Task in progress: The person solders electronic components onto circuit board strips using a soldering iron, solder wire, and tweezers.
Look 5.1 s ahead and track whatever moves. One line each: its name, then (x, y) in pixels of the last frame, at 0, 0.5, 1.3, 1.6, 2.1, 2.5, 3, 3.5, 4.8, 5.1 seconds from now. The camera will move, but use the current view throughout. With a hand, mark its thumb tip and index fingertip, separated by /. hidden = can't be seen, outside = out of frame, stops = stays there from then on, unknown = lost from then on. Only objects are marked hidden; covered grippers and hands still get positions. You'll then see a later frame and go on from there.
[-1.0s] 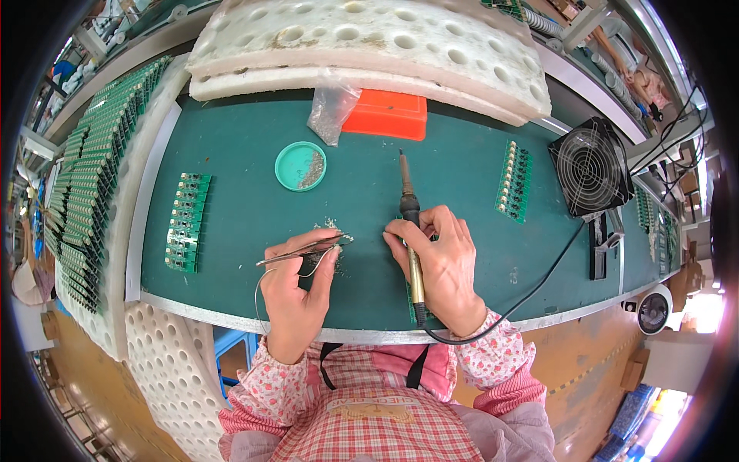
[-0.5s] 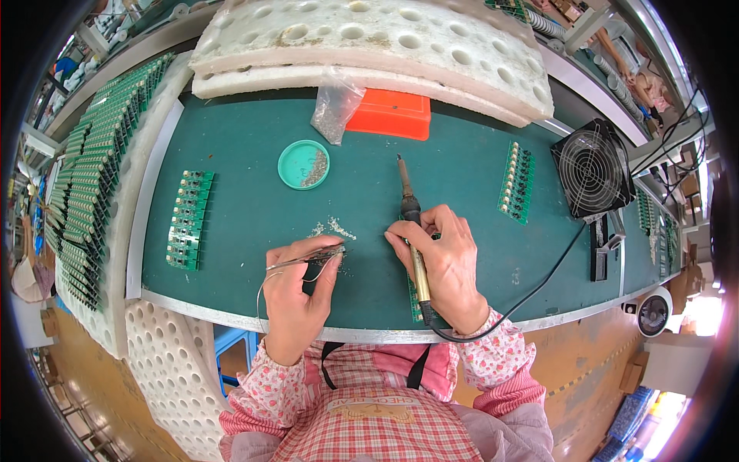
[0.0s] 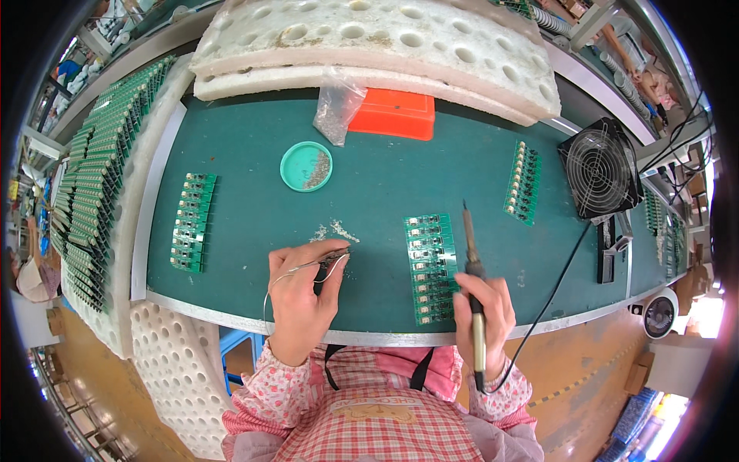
soldering iron: (476, 289) (486, 315) (484, 320) (484, 318) (484, 319) (494, 334) (481, 331) (478, 331) (483, 337) (488, 337)
black tweezers: (323, 258) (326, 253) (326, 258) (326, 253) (326, 253) (375, 295) (383, 297) (384, 300) (389, 305) (376, 299)
solder wire: (281, 276) (285, 271) (284, 276) (285, 273) (285, 269) (335, 306) (340, 306) (341, 308) (344, 311) (333, 310)
left hand: (341, 259)/(340, 253) (342, 254)/(344, 245) (340, 258)/(340, 259) (340, 253)/(340, 253) (336, 255)/(338, 251) (396, 294)/(400, 283) (395, 292)/(403, 280) (396, 291)/(406, 280) (399, 293)/(410, 281) (388, 295)/(397, 284)
right hand: (453, 293)/(461, 277) (467, 319)/(477, 304) (465, 325)/(477, 311) (466, 321)/(476, 308) (466, 319)/(476, 308) (483, 328)/(494, 321) (460, 326)/(474, 321) (454, 325)/(469, 320) (463, 332)/(477, 325) (471, 330)/(481, 325)

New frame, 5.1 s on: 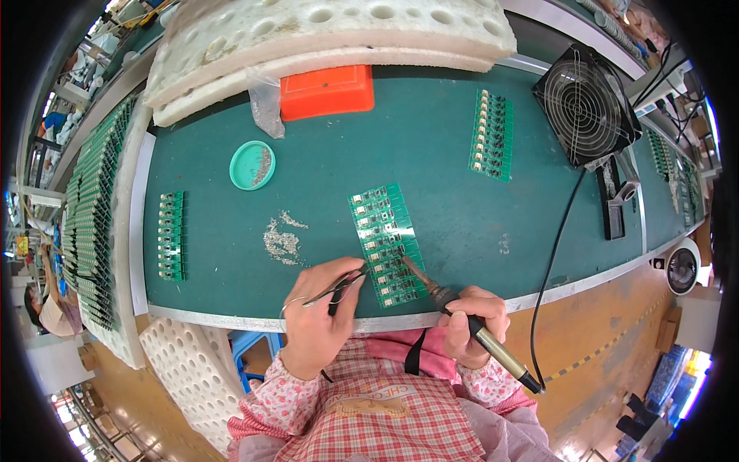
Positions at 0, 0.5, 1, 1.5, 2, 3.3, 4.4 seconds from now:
soldering iron: (464, 316) (438, 275) (439, 314) (494, 304) (448, 311) (482, 308) (464, 311)
black tweezers: (336, 285) (219, 274) stops
solder wire: (294, 300) (185, 318) (348, 344) (321, 300) (329, 295) stops
left hand: (352, 280)/(355, 267) (216, 301)/(209, 295) (402, 345)/(385, 340) (372, 295)/(359, 306) (381, 293)/(371, 292) (380, 291)/(366, 299) (376, 289)/(364, 295)
right hand: (444, 310)/(455, 303) (411, 290)/(424, 258) (407, 344)/(412, 333) (481, 300)/(485, 286) (424, 301)/(438, 295) (467, 301)/(481, 294) (449, 302)/(460, 297)

